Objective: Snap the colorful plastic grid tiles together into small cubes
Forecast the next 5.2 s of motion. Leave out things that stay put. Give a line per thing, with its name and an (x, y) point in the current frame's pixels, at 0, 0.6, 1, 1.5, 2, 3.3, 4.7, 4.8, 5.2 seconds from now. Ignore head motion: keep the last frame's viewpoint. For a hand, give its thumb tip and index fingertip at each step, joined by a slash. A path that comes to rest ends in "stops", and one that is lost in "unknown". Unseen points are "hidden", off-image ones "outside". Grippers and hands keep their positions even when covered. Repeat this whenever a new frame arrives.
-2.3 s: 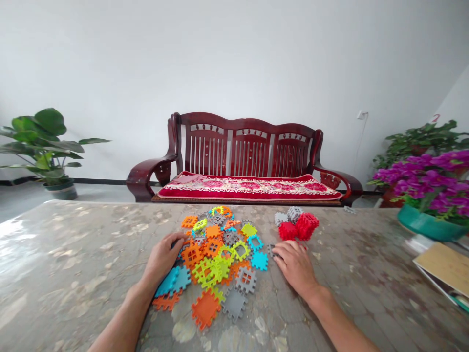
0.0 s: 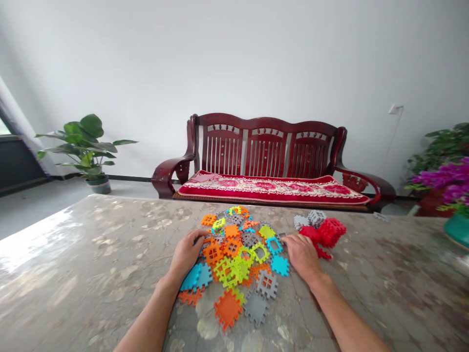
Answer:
gray window tile: (267, 285) (267, 285) (267, 285) (267, 285) (266, 282) (286, 232) stops
right hand: (289, 244)/(281, 241) (295, 244)/(284, 238) (290, 244)/(285, 239) (285, 240)/(285, 239) (271, 303)/(255, 269) (290, 243)/(283, 237) (281, 242)/(276, 236) (281, 242)/(275, 236) (275, 244)/(269, 237)

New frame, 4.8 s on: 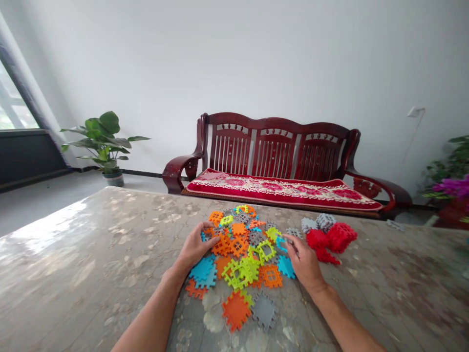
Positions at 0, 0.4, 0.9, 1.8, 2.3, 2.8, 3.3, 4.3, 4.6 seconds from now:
blue frame tile: (283, 243) (275, 249) (268, 259) (271, 272) hidden hidden hidden hidden hidden
lime green frame tile: (266, 250) (266, 250) (266, 250) (266, 250) (264, 253) (269, 249) (272, 251) (278, 259) hidden
left hand: (217, 237)/(213, 228) (211, 233)/(208, 232) (215, 233)/(218, 235) (210, 230)/(212, 228) (218, 243)/(220, 233) (208, 233)/(209, 228) stops
right hand: (288, 244)/(282, 237) (282, 245)/(276, 237) (282, 258)/(267, 238) (286, 245)/(278, 241) (274, 257)/(269, 244) (277, 252)/(274, 241) (284, 245)/(280, 236) (287, 248)/(277, 242) (268, 246)/(264, 233)

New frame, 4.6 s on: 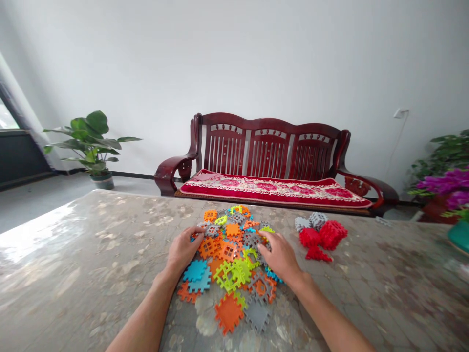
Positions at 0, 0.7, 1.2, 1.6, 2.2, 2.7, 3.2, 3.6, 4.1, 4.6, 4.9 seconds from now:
gray grid tile: hidden (270, 229) (285, 231) (283, 230) (285, 225) stops
left hand: (202, 234)/(204, 233) (202, 235)/(203, 233) (202, 234)/(203, 234) (202, 235)/(203, 234) (200, 233)/(202, 231) (204, 232)/(206, 226) (207, 212)/(209, 207) (221, 222)/(224, 216) (241, 208)/(243, 205) (257, 221)/(260, 218) (217, 219)/(219, 214)
right hand: (262, 246)/(258, 233) (271, 230)/(267, 225) (296, 239)/(287, 226) (290, 239)/(281, 231) (288, 239)/(279, 233) (286, 236)/(277, 228) (278, 234)/(270, 224) (272, 235)/(265, 231) (271, 236)/(265, 229) (283, 231)/(277, 237) (280, 237)/(276, 232)

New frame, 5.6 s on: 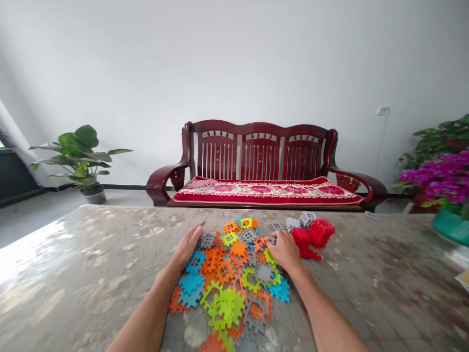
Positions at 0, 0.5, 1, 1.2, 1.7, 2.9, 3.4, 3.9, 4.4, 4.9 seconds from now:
gray grid tile: (271, 240) (270, 237) (269, 237) (269, 237) (274, 229) (275, 226) stops
gray grid tile: (207, 241) (207, 241) (207, 241) (207, 241) (207, 241) (207, 241) (207, 241) (207, 241) (202, 237) (211, 232)
left hand: (201, 228)/(205, 224) (201, 233)/(204, 230) (202, 232)/(204, 230) (201, 232)/(204, 230) (201, 232)/(205, 230) (197, 230)/(201, 228) (190, 232)/(191, 225) (201, 231)/(203, 232) (208, 240)/(205, 230) (213, 229)/(211, 223)
right hand: (270, 242)/(272, 237) (280, 239)/(274, 233) (277, 244)/(274, 231) (275, 244)/(274, 233) (279, 235)/(279, 220) (282, 232)/(270, 221) (276, 231)/(267, 219) (261, 238)/(257, 234) stops

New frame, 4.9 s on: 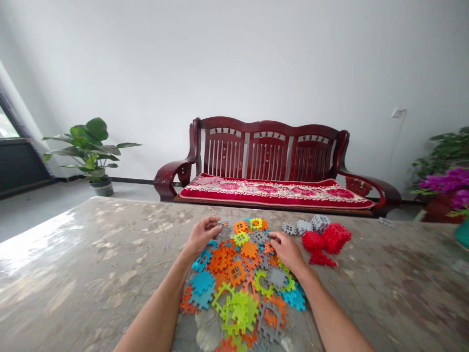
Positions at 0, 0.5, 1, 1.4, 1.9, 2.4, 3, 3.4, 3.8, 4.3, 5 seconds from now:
gray grid tile: (223, 231) (240, 239) (242, 238) (241, 238) (240, 237) (263, 233) (265, 233) (287, 223) (285, 225) (287, 227) (282, 226)
left hand: (224, 227)/(221, 221) (198, 223)/(200, 218) (201, 228)/(204, 225) stops
right hand: (274, 241)/(268, 235) (271, 239)/(265, 232) (249, 238)/(247, 232) (250, 243)/(245, 233) (251, 243)/(244, 233) (274, 234)/(269, 225) (270, 242)/(264, 226) (296, 228)/(286, 212) (291, 233)/(281, 216) (297, 232)/(282, 218) (283, 232)/(274, 217)

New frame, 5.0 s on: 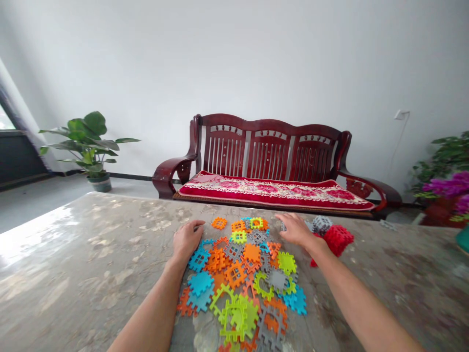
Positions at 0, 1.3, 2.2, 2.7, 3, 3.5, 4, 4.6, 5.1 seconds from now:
gray grid tile: (257, 238) (268, 239) (284, 228) (290, 228) (290, 228) hidden hidden hidden hidden
gray grid tile: hidden hidden (267, 244) (265, 241) (267, 239) (288, 223) (288, 227) stops
right hand: (284, 233)/(274, 217) (277, 230)/(269, 227) (280, 233)/(276, 223) (268, 252)/(264, 235) (270, 246)/(266, 233) (293, 219)/(287, 214) (291, 220)/(287, 218) (288, 228)/(285, 214) (291, 233)/(285, 217)

